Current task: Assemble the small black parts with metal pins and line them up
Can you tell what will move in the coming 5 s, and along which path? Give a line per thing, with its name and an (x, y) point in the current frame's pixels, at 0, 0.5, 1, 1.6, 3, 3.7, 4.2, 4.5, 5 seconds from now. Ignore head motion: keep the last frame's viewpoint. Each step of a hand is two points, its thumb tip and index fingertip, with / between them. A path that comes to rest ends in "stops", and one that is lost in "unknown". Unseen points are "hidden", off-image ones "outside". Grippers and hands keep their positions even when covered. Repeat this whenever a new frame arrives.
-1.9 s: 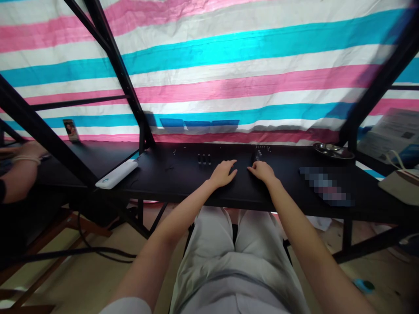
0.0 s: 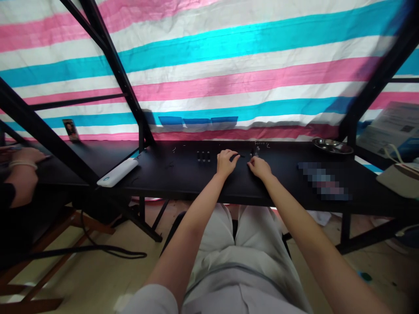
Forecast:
small black part with metal tip: (241, 156) (242, 156) (246, 159) (245, 160) (214, 157) stops
left hand: (239, 156)/(238, 155) (240, 156)/(239, 155) (244, 161)/(246, 155) (245, 162)/(245, 160) (198, 151)/(205, 155) (211, 153)/(216, 158) (223, 157)/(224, 163) (230, 162)/(230, 165) (252, 158)/(253, 147)
right hand: (249, 163)/(250, 164) (247, 164)/(248, 164) (245, 163)/(248, 163) (245, 164)/(246, 163) (213, 162)/(215, 162) (240, 164)/(240, 165) (255, 158)/(259, 158) (256, 158)/(258, 158) (258, 160)/(259, 161)

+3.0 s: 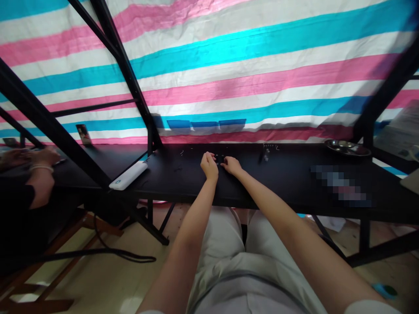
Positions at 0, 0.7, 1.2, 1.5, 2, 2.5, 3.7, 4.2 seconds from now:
small black part with metal tip: hidden hidden hidden hidden hidden (263, 155) (249, 160) (251, 160)
small metal pin: hidden hidden hidden hidden (267, 159) (268, 160) (253, 163) (252, 162)
left hand: (207, 153)/(214, 157) (221, 155)/(225, 160) (232, 159)/(233, 165) (240, 164)/(240, 167) (261, 160)/(263, 149) (262, 156)/(262, 154) (248, 156)/(247, 157) (251, 159)/(250, 161)
right hand: (221, 164)/(223, 164) (249, 167)/(249, 167) (264, 160)/(268, 160) (266, 160)/(267, 160) (268, 162)/(269, 164) (268, 162)/(269, 162) (254, 165)/(255, 165) (252, 164)/(254, 167)

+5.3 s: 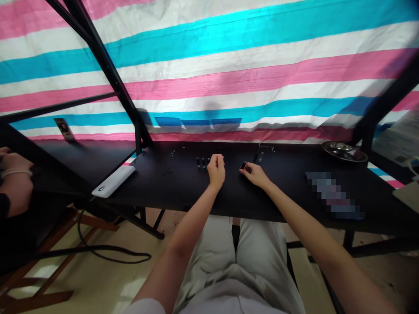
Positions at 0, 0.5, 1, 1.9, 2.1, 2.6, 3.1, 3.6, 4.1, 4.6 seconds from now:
small black part with metal tip: (244, 166) (221, 165) stops
small black part with metal tip: hidden hidden hidden (257, 156) (257, 156) (249, 155) (247, 159) (253, 161) (254, 162) (237, 167)
left hand: (221, 156)/(225, 160) (201, 158)/(210, 161) (208, 160)/(216, 163) (255, 161)/(257, 151) (255, 159)/(257, 152) (247, 155)/(249, 153) (245, 156)/(246, 154) (253, 159)/(253, 156) (254, 160)/(255, 158) (217, 157)/(222, 158)
right hand: (240, 170)/(244, 173) (221, 169)/(223, 170) (226, 171)/(227, 169) (257, 161)/(260, 159) (257, 160)/(259, 159) (257, 161)/(257, 162) (254, 165)/(252, 165) (253, 166)/(253, 167) (252, 164)/(251, 163) (233, 170)/(232, 169)

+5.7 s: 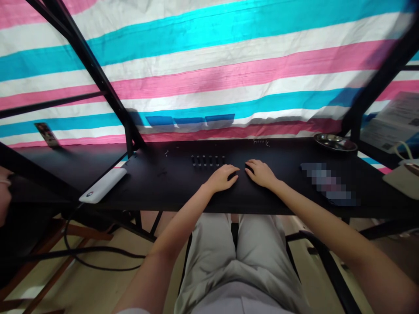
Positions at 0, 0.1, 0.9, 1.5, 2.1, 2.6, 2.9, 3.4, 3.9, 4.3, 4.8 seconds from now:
small black part with metal tip: (223, 160) (223, 160) (223, 160) (223, 160) (223, 160) (223, 160) (226, 163) (237, 163) (237, 161) (234, 165) (235, 165)
left hand: (238, 177)/(241, 172) (240, 180)/(243, 171) (238, 178)/(241, 170) (238, 178)/(242, 170) (212, 157)/(217, 161) (215, 158)/(219, 162) (228, 162)/(225, 155) (235, 160)/(235, 160) (230, 160)/(228, 161) (233, 164)/(232, 163) (236, 166)/(234, 166)
right hand: (245, 169)/(244, 164) (247, 169)/(246, 162) (247, 169)/(245, 162) (247, 169)/(245, 162) (234, 170)/(234, 166) (222, 167)/(223, 164) (227, 166)/(226, 167) (239, 165)/(239, 164) (239, 164)/(237, 163) (235, 168)/(231, 167) (235, 169)/(233, 170)

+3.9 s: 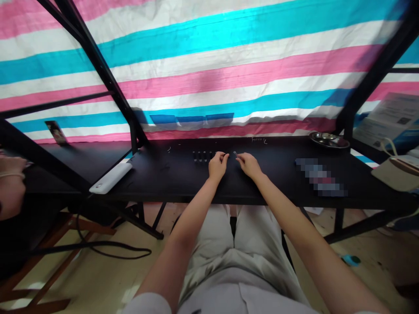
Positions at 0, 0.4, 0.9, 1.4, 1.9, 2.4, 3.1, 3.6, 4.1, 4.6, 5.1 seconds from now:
small black part with metal tip: (216, 156) (216, 156) (216, 156) (216, 156) (216, 156) (216, 156) (216, 156) (216, 156) (216, 156) (216, 155) (225, 156)
small black part with metal tip: (235, 156) (231, 160) (232, 160) (249, 148) stops
left hand: (228, 155)/(226, 157) (231, 159)/(230, 159) (234, 161)/(232, 161) (234, 161)/(233, 165) (235, 162)/(234, 168) (234, 162)/(233, 169) (234, 162)/(233, 169) (234, 163)/(233, 169) (234, 162)/(232, 168) (217, 157)/(214, 148) (225, 156)/(225, 156)
right hand: (237, 159)/(235, 159) (233, 163)/(230, 163) (233, 164)/(231, 165) (246, 151)/(248, 153) (248, 151)/(249, 153) (248, 151)/(249, 152) (251, 153)/(251, 154) (250, 154)/(252, 154) (256, 159)/(258, 158) (233, 160)/(230, 159) (232, 161)/(230, 159)

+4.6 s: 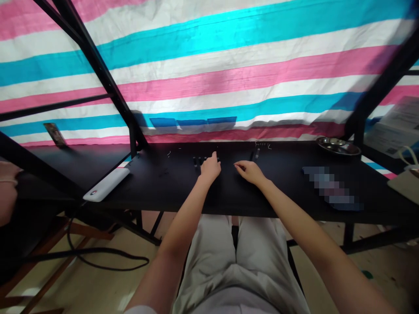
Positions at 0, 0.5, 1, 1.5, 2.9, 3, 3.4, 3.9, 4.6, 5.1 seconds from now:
small black part with metal tip: (218, 160) (228, 163) (233, 165) (232, 166) (248, 160) (252, 158) stops
left hand: (220, 163)/(216, 153) (228, 162)/(228, 162) (233, 161)/(231, 162) (232, 160)/(230, 161) (232, 163)/(230, 166) (232, 164)/(231, 166) (233, 167)/(232, 169) (234, 167)/(233, 170) (228, 166)/(228, 168) (219, 168)/(217, 164)
right hand: (236, 167)/(233, 166) (235, 167)/(233, 165) (237, 165)/(236, 166) (237, 166)/(235, 162) (246, 163)/(248, 163) (252, 160)/(253, 162) (252, 158)/(253, 159) (258, 162)/(256, 160) (256, 163)/(259, 161) (255, 165)/(257, 169)

